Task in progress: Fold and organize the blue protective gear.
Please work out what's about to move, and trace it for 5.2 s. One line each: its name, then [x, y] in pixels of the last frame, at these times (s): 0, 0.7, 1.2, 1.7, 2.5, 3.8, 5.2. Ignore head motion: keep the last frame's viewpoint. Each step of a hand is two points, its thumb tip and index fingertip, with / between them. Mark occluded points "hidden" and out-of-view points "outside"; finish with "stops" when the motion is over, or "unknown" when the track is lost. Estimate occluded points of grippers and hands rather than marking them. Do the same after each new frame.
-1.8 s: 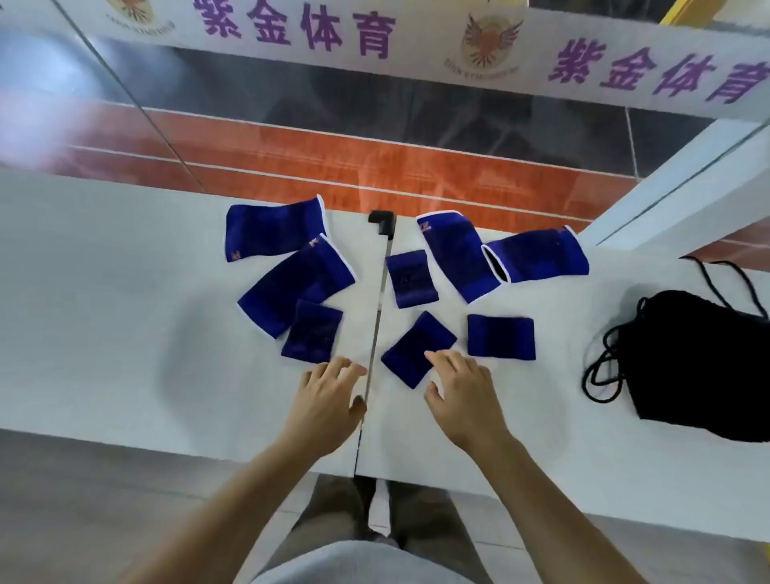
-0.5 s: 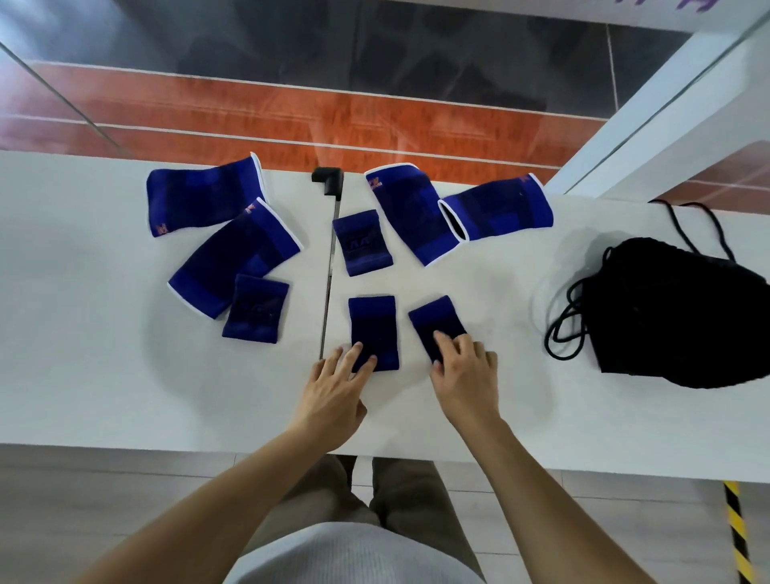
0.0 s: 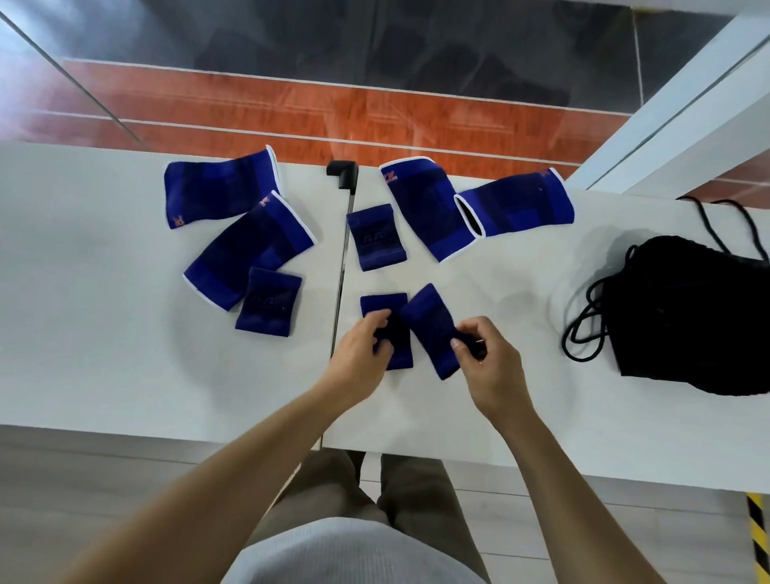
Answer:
small plain blue wristband: [386, 331] [387, 334] [385, 333] [384, 333] [389, 328] [476, 301] [500, 295]
small plain blue wristband: [434, 331] [386, 331] [384, 329] [383, 331] [389, 321] [477, 298] [500, 292]
small blue wristband with dark logo: [377, 237] [377, 237] [377, 237] [377, 237] [377, 237] [377, 237] [426, 309]
left hand: [387, 341]/[388, 312] [367, 305]/[370, 300] [364, 303]/[368, 298] [368, 388]/[375, 346] [379, 336]/[382, 311] [467, 294]/[469, 281] [298, 341]/[283, 314]
right hand: [457, 342]/[458, 334] [408, 349]/[410, 346] [404, 345]/[412, 345] [406, 351]/[413, 355] [407, 336]/[405, 328] [478, 357]/[485, 312] [427, 361]/[427, 328]

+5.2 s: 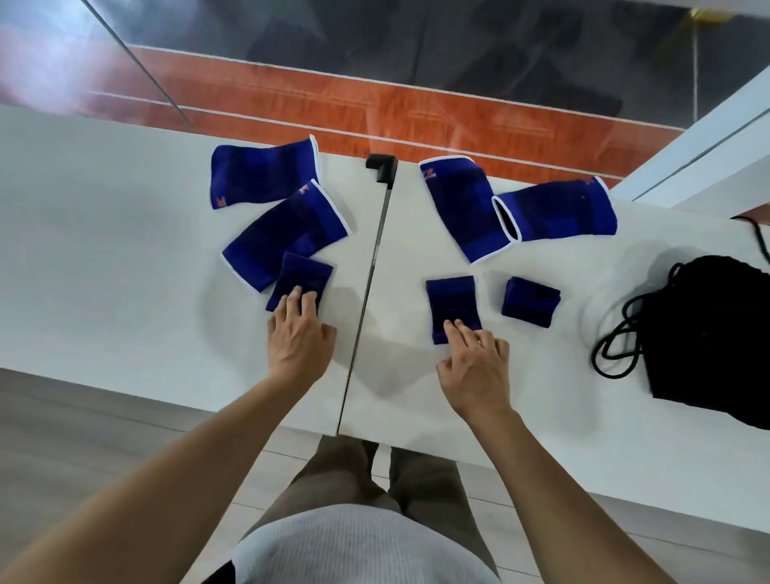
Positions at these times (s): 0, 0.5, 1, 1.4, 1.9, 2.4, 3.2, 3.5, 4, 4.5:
small blue wristband with dark logo: [300, 283] [378, 340] [383, 346] [446, 311] [450, 306] [450, 302] [447, 307] [451, 302] [447, 303] [458, 296]
left hand: [324, 328]/[312, 300] [388, 372]/[393, 342] [355, 340]/[354, 330] [416, 292]/[418, 284] [423, 284]/[425, 278] [441, 325]/[442, 304] [428, 329]/[432, 315] [435, 309]/[439, 292] [427, 300]/[433, 287] [440, 293]/[442, 283]
right hand: [450, 360]/[453, 328] [441, 358]/[444, 326] [406, 353]/[414, 346] [472, 323]/[475, 323] [474, 318]/[479, 319] [473, 317]/[485, 320] [458, 344]/[468, 316] [471, 315]/[472, 307] [464, 309]/[469, 297] [463, 337]/[459, 305]

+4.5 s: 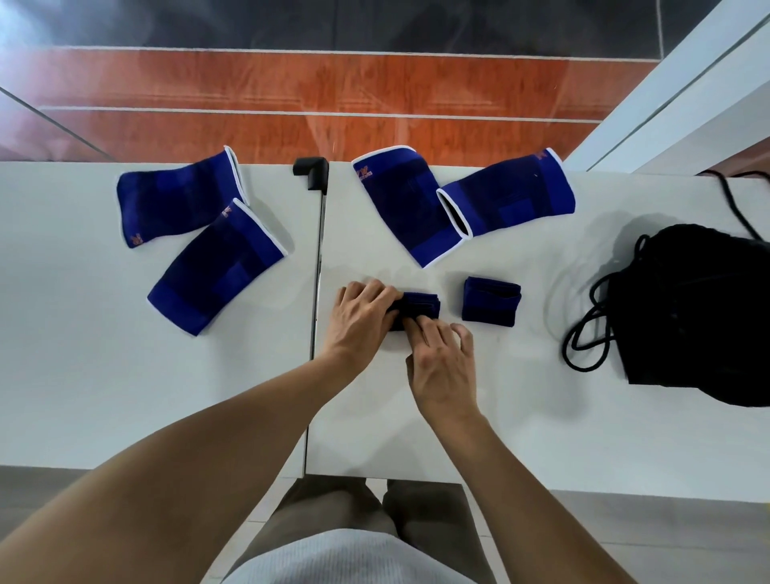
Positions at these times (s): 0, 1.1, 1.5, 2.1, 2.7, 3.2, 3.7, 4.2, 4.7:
small blue wristband with dark logo: [413, 311] [436, 302] [435, 314] stops
small blue wristband with dark logo: [413, 308] [435, 300] [435, 312] stops
blue sleeve with white trim: [217, 267] [262, 296] [328, 306] [346, 305] [347, 315] [347, 315] [347, 315] hidden hidden
blue sleeve with white trim: [508, 193] [508, 193] [508, 193] [508, 193] [473, 189] [427, 247] [344, 317] [346, 307] [347, 308]
left hand: [393, 307]/[394, 295] [296, 343]/[288, 310] [325, 381]/[321, 348] [346, 351]/[347, 330] [417, 231]/[416, 236] [391, 244]/[405, 248] [314, 247]/[320, 237] [326, 239]/[332, 239] [330, 243]/[326, 240]
right hand: [423, 352]/[415, 318] [406, 355]/[404, 324] [379, 365]/[374, 335] [463, 241]/[481, 208] [495, 206]/[497, 200] [453, 276]/[470, 219] [382, 336]/[384, 335] [378, 343]/[382, 345] [376, 343]/[386, 349]

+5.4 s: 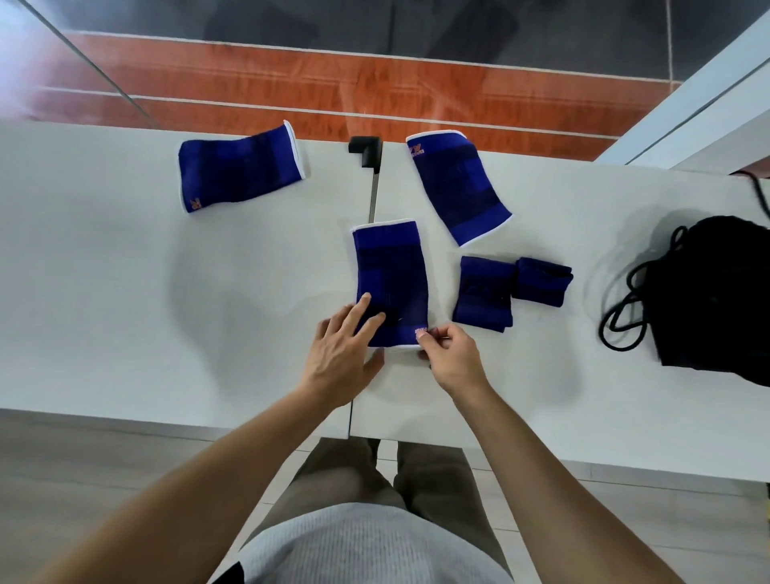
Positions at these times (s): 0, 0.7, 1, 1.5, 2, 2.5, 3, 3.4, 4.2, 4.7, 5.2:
blue sleeve with white trim: [391, 285] [394, 331] [388, 316] [385, 305] [385, 307] [350, 265] [290, 259] [232, 270] [218, 271] stops
blue sleeve with white trim: [391, 284] [393, 319] [385, 296] [384, 289] [383, 291] [347, 247] hidden hidden hidden hidden hidden
blue sleeve with white trim: [457, 188] [457, 188] [457, 188] [457, 188] [457, 188] [457, 188] [455, 177] [420, 175] [390, 237] [391, 252] [391, 252]
blue sleeve with white trim: [239, 167] [239, 167] [239, 167] [239, 167] [239, 167] [239, 167] [239, 167] [239, 167] [258, 170] [329, 260] [325, 331]
left hand: [380, 359]/[378, 317] [377, 367]/[378, 361] [358, 314]/[353, 320] [351, 289]/[344, 298] [372, 329]/[377, 291] [330, 291]/[342, 244] [271, 279]/[281, 241] [223, 294]/[219, 256] [299, 211]/[291, 184] [350, 279]/[349, 240] [311, 323]/[315, 289]
right hand: [423, 329]/[428, 335] [425, 356]/[419, 336] [419, 312]/[424, 317] [417, 293]/[425, 301] [414, 318]/[415, 298] [378, 292]/[379, 259] [407, 221]/[425, 172] [385, 235]/[396, 207] [418, 308]/[419, 275] [409, 312]/[419, 278] [408, 325]/[409, 299]

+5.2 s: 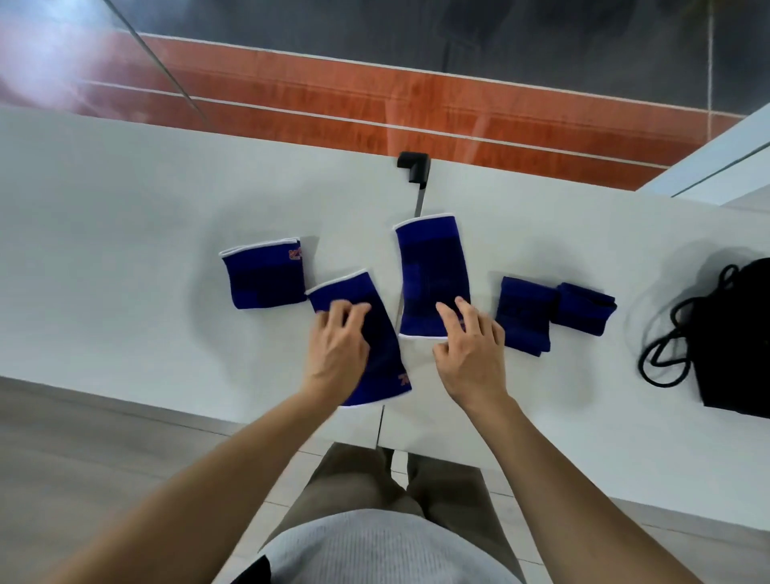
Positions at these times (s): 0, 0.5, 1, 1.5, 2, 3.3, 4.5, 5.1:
blue sleeve with white trim: [265, 275] [265, 275] [265, 275] [265, 275] [265, 275] [265, 275] [265, 275] [288, 292]
blue sleeve with white trim: [432, 276] [432, 276] [432, 276] [436, 271] [440, 268] [425, 323] [416, 317] [432, 299]
blue sleeve with white trim: [361, 338] [370, 356] [423, 288] [449, 263] [431, 272] [422, 318] [416, 300] [431, 282]
left hand: [350, 330]/[357, 297] [323, 316]/[324, 306] [398, 221]/[400, 221] [419, 207]/[420, 207] [397, 219]/[399, 219] [401, 366]/[410, 343] [390, 296]/[371, 300] [329, 333]/[311, 294]
right hand: [445, 341]/[447, 315] [412, 381]/[418, 382] [475, 339]/[482, 336] [495, 302]/[498, 302] [477, 315]/[477, 314] [480, 364]/[473, 337] [445, 311]/[459, 315] [431, 338]/[437, 304]

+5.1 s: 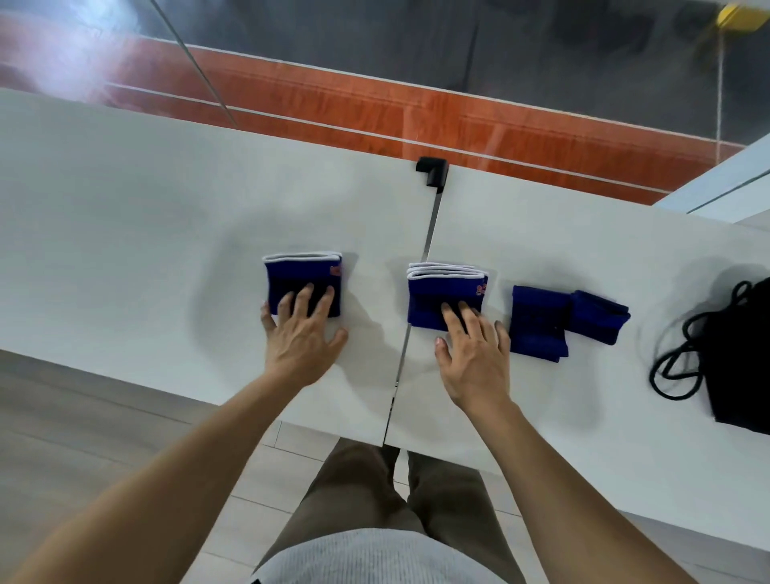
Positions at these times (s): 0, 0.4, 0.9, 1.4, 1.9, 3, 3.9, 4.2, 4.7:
small blue wristband with dark logo: [539, 323] [539, 323] [539, 323] [539, 323] [539, 323] [534, 323] [526, 353] [525, 366] [523, 375]
small blue wristband with dark logo: [539, 321] [539, 321] [539, 321] [539, 321] [539, 321] [535, 322] [526, 350] [524, 363] [523, 372]
blue sleeve with white trim: [303, 285] [350, 322] [354, 332] [442, 301] [450, 299] [439, 296] stops
left hand: [343, 326]/[326, 287] [353, 355]/[350, 323] [325, 332]/[311, 317] [413, 296]/[408, 273] [418, 301]/[433, 274] [537, 317]/[545, 292] [530, 360]/[537, 340] [547, 375]/[539, 356] [547, 386]/[534, 380]
right hand: [443, 336]/[451, 304] [415, 346]/[418, 319] [386, 332]/[396, 322] [476, 302]/[478, 290] [474, 297]/[489, 295] [596, 323]/[593, 298] [577, 357]/[574, 321] [575, 361]/[570, 354] [613, 352]/[609, 316]

